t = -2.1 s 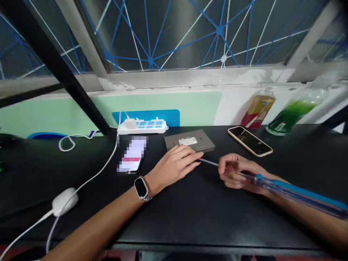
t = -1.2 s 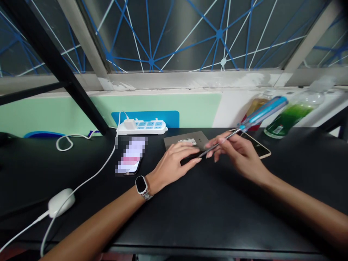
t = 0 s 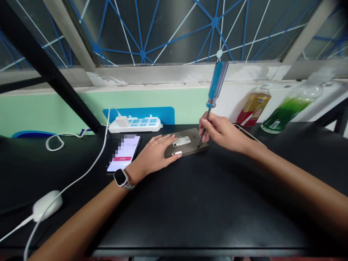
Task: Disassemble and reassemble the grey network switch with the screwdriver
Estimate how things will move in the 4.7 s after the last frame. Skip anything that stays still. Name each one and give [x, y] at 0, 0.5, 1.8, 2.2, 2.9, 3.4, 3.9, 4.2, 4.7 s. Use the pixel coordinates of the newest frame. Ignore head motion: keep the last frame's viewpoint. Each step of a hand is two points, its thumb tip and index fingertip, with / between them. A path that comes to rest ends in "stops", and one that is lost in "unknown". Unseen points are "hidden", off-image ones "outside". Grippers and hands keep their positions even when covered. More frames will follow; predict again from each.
left hand: [181, 156]/[180, 139] [201, 141]/[202, 142] [204, 141]/[201, 143] [204, 141]/[201, 144] [204, 140]/[204, 142] [203, 139]/[201, 141] [204, 141]/[205, 140] [204, 142]/[205, 141] [204, 141]/[202, 140]
right hand: [200, 121]/[200, 130] [198, 121]/[198, 118] [196, 118]/[198, 112] [199, 124]/[198, 123] [200, 128]/[200, 126] [199, 127]/[197, 125] stops

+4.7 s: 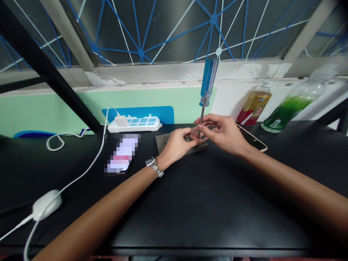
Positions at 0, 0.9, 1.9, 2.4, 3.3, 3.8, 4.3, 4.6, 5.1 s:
blue-handled screwdriver: [204, 101] [223, 90] [178, 106] [185, 106] [183, 110] [185, 108] [188, 108] [197, 107] [215, 99]
left hand: [203, 140]/[200, 140] [195, 143]/[194, 145] [174, 167]/[170, 139] [177, 161]/[170, 139] [191, 145]/[185, 145] [187, 145]/[189, 145] [185, 146]/[186, 145] [172, 150]/[181, 145] [185, 153]/[184, 152]
right hand: [198, 127]/[194, 124] [204, 118]/[205, 119] [174, 133]/[176, 136] [180, 132]/[181, 135] [178, 116]/[181, 116] [179, 130]/[177, 130] [180, 135]/[180, 136] [183, 135]/[185, 137] [189, 125]/[193, 125]

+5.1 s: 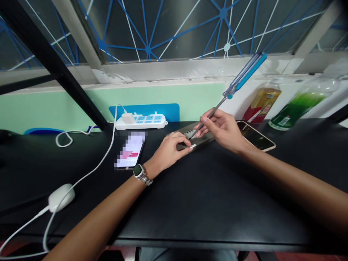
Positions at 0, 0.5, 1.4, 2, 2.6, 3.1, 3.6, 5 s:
blue-handled screwdriver: [229, 94] [232, 94] [237, 91] [231, 95] [218, 183] stops
grey network switch with green circuit board: [192, 138] [192, 138] [192, 138] [192, 138] [195, 135] [196, 129] [200, 143] [188, 160]
grey metal switch cover: hidden hidden hidden hidden hidden hidden [199, 140] [189, 124]
left hand: [192, 149]/[192, 148] [192, 145]/[192, 148] [176, 136]/[175, 138] [168, 138]/[168, 134] [190, 152]/[183, 120] [191, 149]/[184, 110] [176, 126]/[180, 117] [183, 147]/[183, 146]
right hand: [200, 120]/[202, 120] [202, 117]/[203, 118] [204, 115]/[205, 116] [204, 120]/[203, 124] [229, 172]/[215, 167] [208, 134]/[203, 136] [214, 153]/[214, 139] [201, 128]/[194, 125]

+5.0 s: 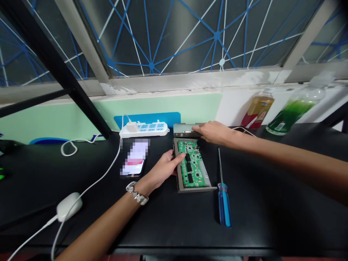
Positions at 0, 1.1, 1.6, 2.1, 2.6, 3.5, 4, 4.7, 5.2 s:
blue-handled screwdriver: [222, 188] [238, 173] [204, 108] [200, 110] [190, 110] stops
left hand: [187, 153]/[186, 152] [191, 147]/[195, 135] [184, 142]/[192, 140] [186, 143]/[192, 140] [192, 134]/[192, 134] [194, 135]/[190, 136] stops
right hand: [203, 135]/[196, 132] [230, 183]/[224, 181] [202, 94]/[202, 83] [195, 97]/[195, 86] [182, 102]/[187, 94] [185, 122]/[191, 123] [187, 125]/[190, 126] [188, 128]/[189, 128] [188, 127]/[186, 127]

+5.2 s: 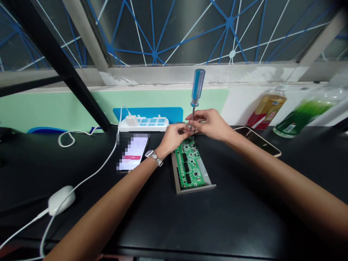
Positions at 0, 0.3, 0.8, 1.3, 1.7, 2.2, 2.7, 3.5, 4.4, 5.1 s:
blue-handled screwdriver: [195, 102] [195, 103] [192, 102] [193, 101] [204, 91] [195, 101] [204, 92] [205, 93] [192, 106] [185, 106]
grey network switch with green circuit board: [191, 166] [191, 167] [190, 166] [190, 166] [191, 166] [190, 166] [191, 166] [190, 166] [201, 171] [201, 169]
left hand: [194, 133]/[192, 134] [194, 134]/[193, 135] [195, 134]/[194, 135] [184, 130]/[187, 130] [189, 143]/[190, 138] [180, 140]/[184, 139] [186, 143]/[185, 140] [170, 144]/[173, 138] [187, 150]/[185, 142] [188, 137]/[189, 139]
right hand: [190, 124]/[188, 124] [189, 123]/[190, 124] [190, 124]/[189, 122] [188, 125]/[190, 127] [188, 117]/[190, 120] [187, 123]/[189, 127] [186, 118]/[188, 121] [186, 117]/[188, 122] [182, 126]/[183, 133] [176, 107]/[177, 114]

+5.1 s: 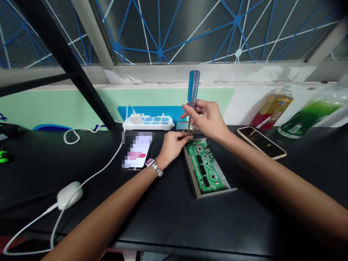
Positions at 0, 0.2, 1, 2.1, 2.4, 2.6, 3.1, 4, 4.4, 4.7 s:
blue-handled screwdriver: [191, 104] [192, 104] [195, 104] [193, 105] [194, 105] [193, 105] [194, 105] [193, 105] [203, 96] [215, 87]
left hand: [193, 136]/[194, 138] [193, 137]/[194, 137] [194, 138]/[194, 138] [194, 137]/[193, 136] [194, 137]/[192, 136] [193, 136]/[189, 138] [194, 136]/[193, 137] [193, 135]/[190, 137] [183, 134]/[184, 134] [185, 139]/[184, 141]
right hand: [184, 105]/[184, 112] [184, 105]/[186, 107] [185, 107]/[188, 108] [186, 125]/[187, 128] [188, 126]/[186, 126] [188, 125]/[184, 124] [188, 124]/[184, 123] [188, 124]/[186, 125] [191, 118]/[192, 123] [194, 110]/[194, 115]

